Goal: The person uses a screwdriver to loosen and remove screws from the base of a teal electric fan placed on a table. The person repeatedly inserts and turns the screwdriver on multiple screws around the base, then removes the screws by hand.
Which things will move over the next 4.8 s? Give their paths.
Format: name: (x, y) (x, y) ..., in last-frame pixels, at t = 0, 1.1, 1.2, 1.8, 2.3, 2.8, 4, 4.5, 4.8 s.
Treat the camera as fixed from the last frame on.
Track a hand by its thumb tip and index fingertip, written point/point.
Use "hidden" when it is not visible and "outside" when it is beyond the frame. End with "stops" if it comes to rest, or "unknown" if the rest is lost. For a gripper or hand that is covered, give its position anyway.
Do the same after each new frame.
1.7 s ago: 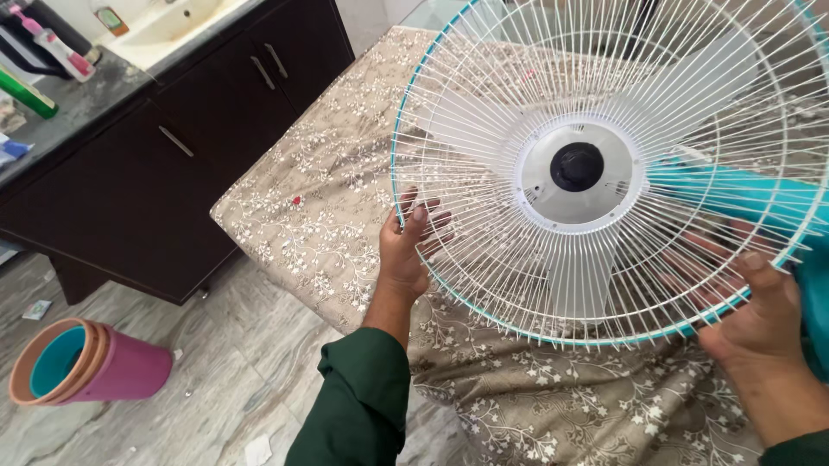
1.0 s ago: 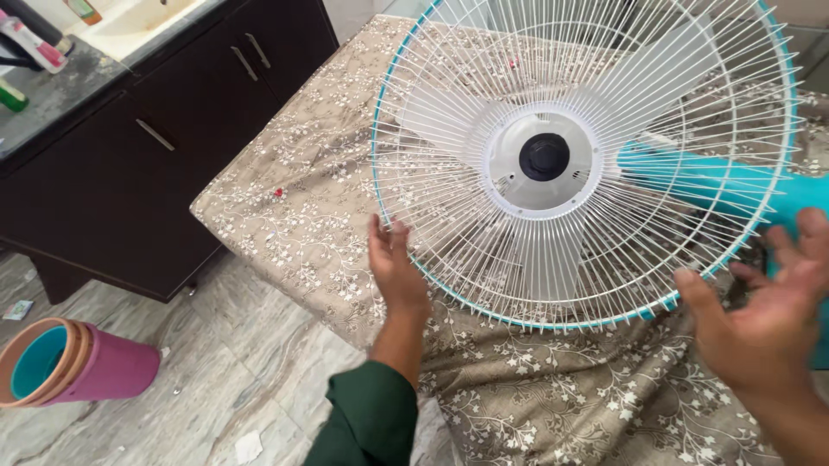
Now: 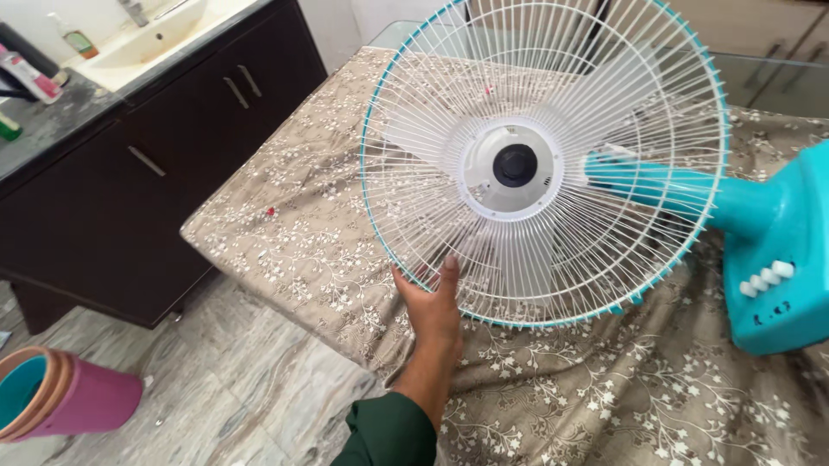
teal electric table fan: (583, 166) (647, 211) (651, 211) (658, 209) (648, 211) (651, 218) (631, 202) stops
left hand: (454, 259)/(393, 269) (433, 242)/(399, 243) (434, 237)/(396, 240) (557, 335)/(491, 295) outside/(784, 385) outside/(772, 399) outside/(753, 391) stops

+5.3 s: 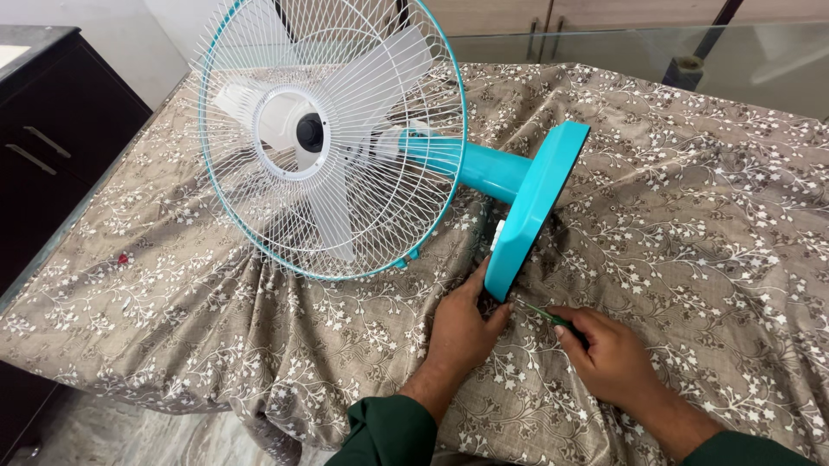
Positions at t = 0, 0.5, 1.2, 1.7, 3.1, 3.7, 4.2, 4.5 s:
green-handled screwdriver: (558, 321) (559, 322) (557, 312) (551, 314) (557, 305) (539, 310) (554, 322) (542, 307)
left hand: (510, 309)/(487, 253) (510, 310)/(486, 254) (510, 310)/(487, 252) (509, 308)/(487, 257) (531, 297)/(485, 267) (521, 280)/(498, 280) stops
right hand: (559, 333)/(553, 310) (559, 332)/(553, 310) (557, 313)/(554, 323) (556, 326)/(559, 322) (552, 308)/(544, 313) (536, 315)/(553, 322) (548, 309)/(534, 317) (540, 315)/(536, 316)

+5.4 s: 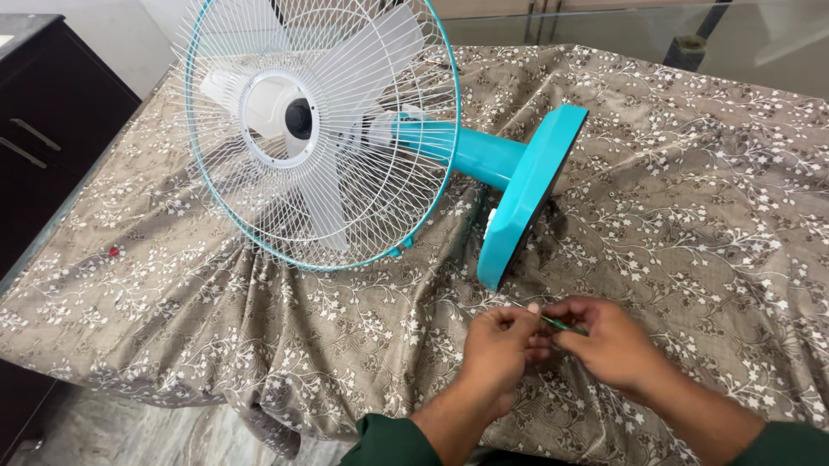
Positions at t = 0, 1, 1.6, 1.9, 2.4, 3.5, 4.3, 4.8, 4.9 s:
green-handled screwdriver: (560, 325) (542, 304) (540, 305) (544, 304) (545, 296) (534, 296) (542, 297) (554, 254) (552, 249)
left hand: (533, 308)/(530, 319) (503, 302)/(480, 241) (504, 299)/(486, 240) (505, 299)/(486, 238) (505, 294)/(493, 244) (507, 292)/(490, 284) stops
right hand: (556, 337)/(543, 318) (545, 311)/(541, 312) (544, 310)/(542, 314) (548, 296)/(547, 310) (531, 303)/(544, 309) (530, 296)/(538, 308) (531, 297)/(538, 295) (541, 267)/(551, 258) (537, 259)/(544, 247)

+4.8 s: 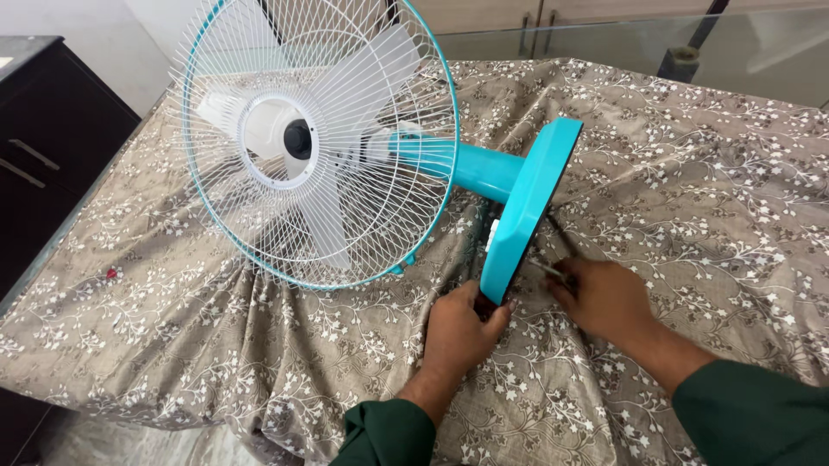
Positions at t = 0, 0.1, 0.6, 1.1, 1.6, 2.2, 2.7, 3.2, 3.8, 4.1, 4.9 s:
green-handled screwdriver: (557, 273) (554, 268) (551, 257) (556, 248) (706, 277) outside outside (618, 328) (560, 335) (554, 336) (560, 334)
left hand: (510, 308)/(488, 305) (510, 307)/(488, 305) (510, 309)/(487, 306) (508, 312)/(487, 308) (507, 310)/(472, 285) (720, 423)/(712, 341) (671, 386)/(669, 359) (512, 312)/(477, 275) (508, 316)/(497, 286) (508, 316)/(494, 297) (507, 313)/(492, 298)
right hand: (544, 287)/(553, 276) (539, 278)/(547, 265) (531, 274)/(547, 261) (540, 271)/(547, 268) (681, 282)/(695, 278) outside outside (623, 326)/(606, 325) (548, 318)/(531, 330) (542, 331)/(528, 328) (548, 322)/(528, 326)

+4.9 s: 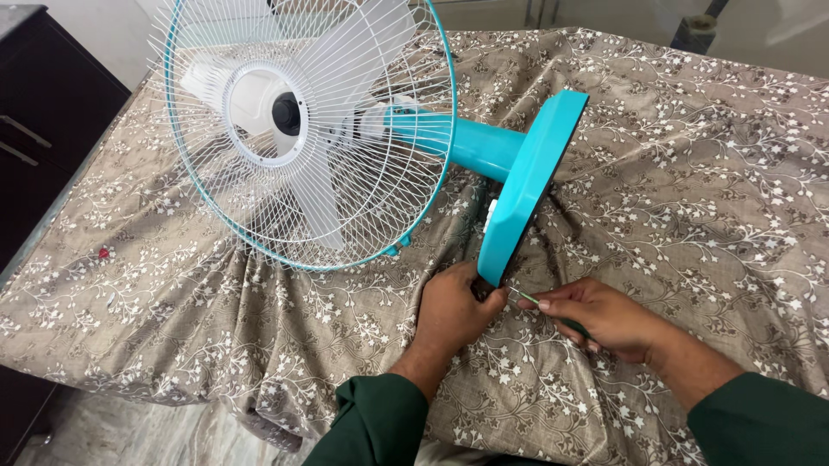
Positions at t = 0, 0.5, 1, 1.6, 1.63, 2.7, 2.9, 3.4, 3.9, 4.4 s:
green-handled screwdriver: (557, 315) (555, 311) (553, 305) (547, 303) (548, 303) (547, 302) (547, 299) (556, 298) (538, 300) (542, 300)
right hand: (545, 303)/(525, 306) (545, 301)/(522, 304) (542, 299)/(528, 301) (534, 307)/(545, 293) (533, 306)/(546, 294) (547, 307)/(547, 311) (548, 302)/(547, 313) (549, 295)/(546, 303) stops

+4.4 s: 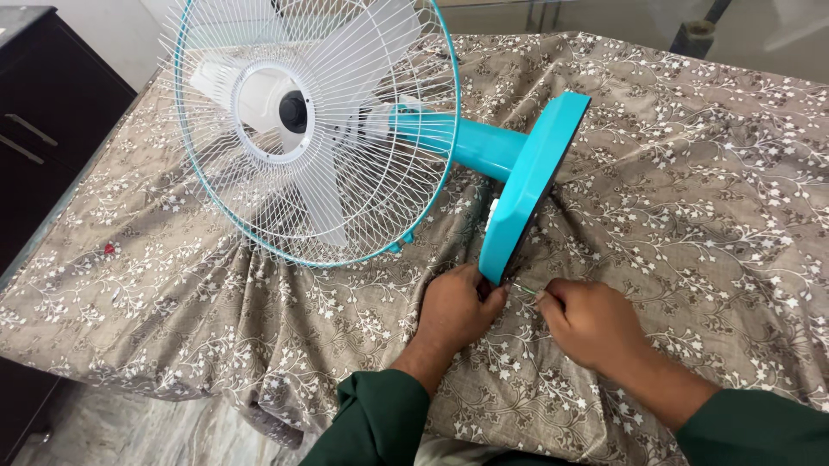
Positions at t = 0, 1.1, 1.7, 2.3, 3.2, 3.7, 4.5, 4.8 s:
green-handled screwdriver: (541, 296) (552, 298) (560, 302) (561, 303) (557, 298) (555, 296) (539, 323) (544, 328)
left hand: (505, 292)/(484, 289) (522, 282)/(504, 277) (513, 288)/(502, 279) (508, 287)/(495, 284) (510, 287)/(494, 288) (509, 288)/(493, 294) (500, 292)/(490, 286) (496, 293)/(493, 281)
right hand: (539, 300)/(547, 303) (557, 310)/(545, 287) (583, 298)/(555, 316) (582, 299)/(556, 319) (571, 298)/(563, 305) (562, 296)/(567, 293) (523, 295)/(526, 290) (520, 276)/(514, 289)

